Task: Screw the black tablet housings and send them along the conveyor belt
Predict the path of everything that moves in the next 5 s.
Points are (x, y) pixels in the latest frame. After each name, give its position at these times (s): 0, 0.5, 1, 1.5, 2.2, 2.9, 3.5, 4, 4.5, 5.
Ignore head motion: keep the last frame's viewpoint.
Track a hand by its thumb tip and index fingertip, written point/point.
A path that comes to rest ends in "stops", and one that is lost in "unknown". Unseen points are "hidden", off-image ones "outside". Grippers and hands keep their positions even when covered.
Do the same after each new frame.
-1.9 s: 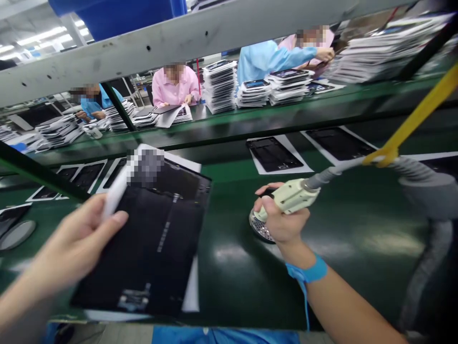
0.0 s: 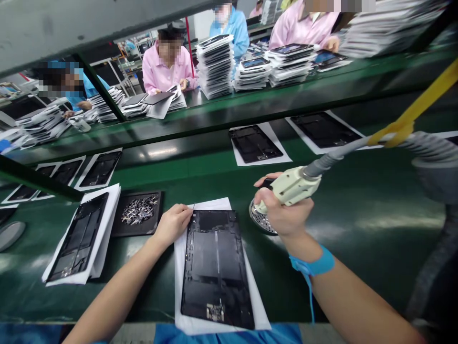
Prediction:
pale green electric screwdriver: (292, 186) (301, 194) (299, 202) (300, 201) (207, 196) (191, 198) (307, 194) (299, 198) (307, 200) (267, 238)
black tablet housing on white sheet: (215, 266) (214, 261) (212, 260) (213, 261) (209, 270) (207, 268) (216, 252) (225, 223) (223, 223) (216, 223)
left hand: (189, 214)/(193, 215) (188, 221)/(193, 215) (188, 220)/(193, 215) (186, 222)/(195, 214) (186, 226)/(195, 217) (190, 223)/(196, 216) (211, 201)/(207, 206) (212, 184)/(209, 188) (212, 184)/(210, 182) (198, 225)/(190, 232)
right hand: (259, 188)/(265, 182) (268, 195)/(274, 188) (267, 200)/(276, 192) (267, 199)/(276, 191) (186, 203)/(189, 194) (174, 208)/(179, 200) (271, 193)/(281, 183) (267, 197)/(278, 188) (272, 198)/(281, 189) (239, 245)/(237, 230)

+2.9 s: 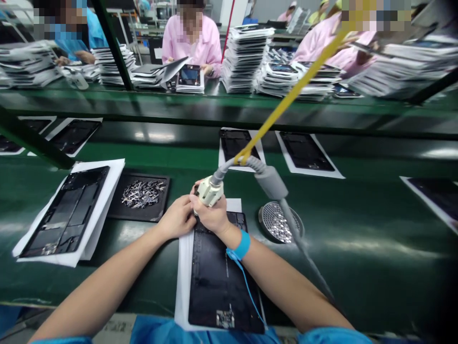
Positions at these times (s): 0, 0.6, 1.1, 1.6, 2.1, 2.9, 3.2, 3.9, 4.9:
pale green electric screwdriver: (210, 191) (343, 211) (330, 213) (342, 217) (297, 248) (284, 248) (357, 236) (338, 224) (340, 217)
black tablet housing on white sheet: (220, 268) (231, 251) (241, 223) (241, 222) (236, 222) (238, 224) (221, 197) (131, 141) (131, 141)
black tablet housing on white sheet: (239, 146) (239, 146) (239, 146) (239, 146) (239, 146) (239, 146) (239, 146) (239, 146) (232, 259)
left hand: (195, 215)/(203, 210) (220, 197)/(214, 201) (223, 179)/(218, 183) (224, 180)/(221, 177) (203, 219)/(193, 225) (207, 234)/(202, 237) (186, 186)/(187, 186) (184, 157)/(186, 155) (235, 315)/(232, 312)
right hand: (189, 198)/(195, 190) (301, 202)/(314, 195) (292, 206)/(307, 198) (299, 207)/(313, 200) (263, 250)/(260, 233) (255, 251)/(257, 235) (316, 228)/(318, 215) (298, 216)/(305, 208) (300, 209)/(308, 204)

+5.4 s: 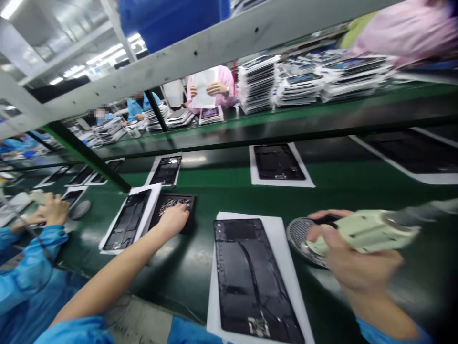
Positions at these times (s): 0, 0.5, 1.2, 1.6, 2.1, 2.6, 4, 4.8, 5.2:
pale green electric screwdriver: (365, 232) (360, 231) (363, 230) (361, 229) (361, 229) (365, 230) (255, 202) (234, 200) (242, 198)
left hand: (182, 215)/(184, 220) (182, 208)/(183, 208) (209, 217)/(211, 216) (217, 212)/(212, 211) (219, 218)/(221, 221) (220, 225)/(223, 226) (220, 222)/(227, 220) stops
right hand: (314, 221)/(322, 218) (315, 219)/(322, 217) (314, 222)/(322, 217) (313, 222)/(319, 218) (314, 222)/(320, 219) (315, 222)/(322, 217) (233, 205)/(237, 198) (218, 205)/(222, 198) (226, 201)/(230, 195)

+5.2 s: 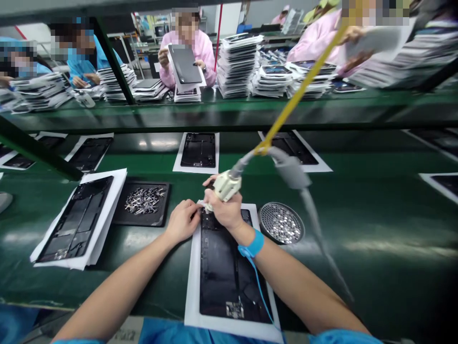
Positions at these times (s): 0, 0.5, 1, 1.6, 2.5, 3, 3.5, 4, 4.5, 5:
pale green electric screwdriver: (225, 186) (335, 217) (326, 215) (327, 226) (257, 238) (308, 229) (311, 225) (324, 216) (329, 210) (327, 211)
black tablet housing on white sheet: (232, 265) (240, 257) (244, 257) (231, 224) (227, 222) (235, 148) stops
black tablet housing on white sheet: (198, 150) (198, 150) (198, 150) (198, 150) (198, 150) (198, 150) (174, 143) (193, 156) (242, 265) (241, 266)
left hand: (199, 211)/(203, 210) (200, 214)/(192, 220) (198, 215)/(195, 223) (200, 193)/(200, 198) (200, 219)/(197, 222) (199, 154)/(197, 160) (168, 166)/(173, 165) (184, 176)/(187, 177) (256, 328)/(254, 322) (151, 211)/(153, 214)
right hand: (208, 190)/(213, 183) (294, 209)/(304, 202) (289, 209)/(300, 202) (283, 221)/(291, 209) (229, 241)/(232, 228) (273, 224)/(277, 211) (275, 219)/(276, 210) (287, 210)/(294, 202) (290, 206)/(295, 201) (289, 206)/(296, 202)

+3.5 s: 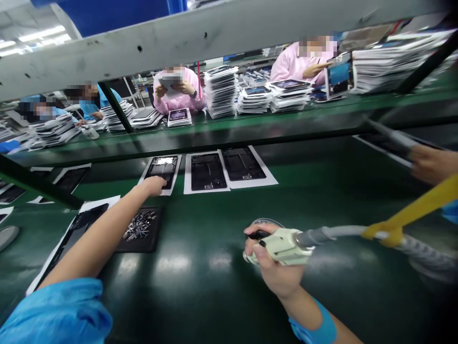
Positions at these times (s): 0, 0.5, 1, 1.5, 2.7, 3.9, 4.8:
pale green electric screwdriver: (285, 247) (298, 236) (301, 230) (300, 230) (304, 234) (290, 233) (205, 208)
black tablet housing on white sheet: (161, 172) (171, 186) (227, 294) (225, 294) (224, 280) (223, 282) (227, 288)
left hand: (162, 190)/(167, 188) (173, 200)/(176, 201) outside (144, 237)/(147, 240) (193, 234)/(196, 232) (191, 229)/(197, 227) (195, 231)/(200, 231)
right hand: (253, 242)/(253, 231) (265, 231)/(270, 222) (266, 227)/(271, 221) (266, 227)/(272, 222) (268, 228)/(275, 221) (259, 229)/(268, 220) (188, 213)/(192, 205)

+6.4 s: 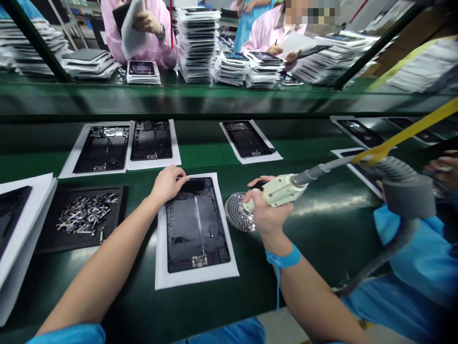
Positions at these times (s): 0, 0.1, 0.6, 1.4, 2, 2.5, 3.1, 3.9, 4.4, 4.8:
pale green electric screwdriver: (281, 191) (282, 192) (227, 230) (270, 227) (268, 213) (264, 210) (265, 202) (275, 196) (280, 197) (279, 197)
black tablet housing on white sheet: (195, 223) (195, 219) (190, 215) (184, 191) (161, 140) stops
black tablet housing on white sheet: (151, 140) (151, 140) (151, 140) (151, 140) (151, 140) (115, 135) (123, 145) (203, 294) (203, 294) (202, 286)
left hand: (187, 176)/(184, 181) (187, 174)/(185, 177) (167, 214)/(154, 226) (156, 189)/(156, 191) (132, 151)/(133, 154) (114, 164)/(122, 165) (93, 181)/(95, 185) (110, 245)/(117, 246) (117, 227)/(118, 229) (157, 228)/(162, 227)
right hand: (253, 188)/(262, 181) (255, 188)/(265, 181) (201, 237)/(204, 219) (235, 226)/(240, 211) (237, 210)/(238, 202) (235, 208)/(238, 201) (239, 203)/(243, 195) (244, 197)/(250, 189) (248, 197)/(255, 188) (248, 196)/(254, 188)

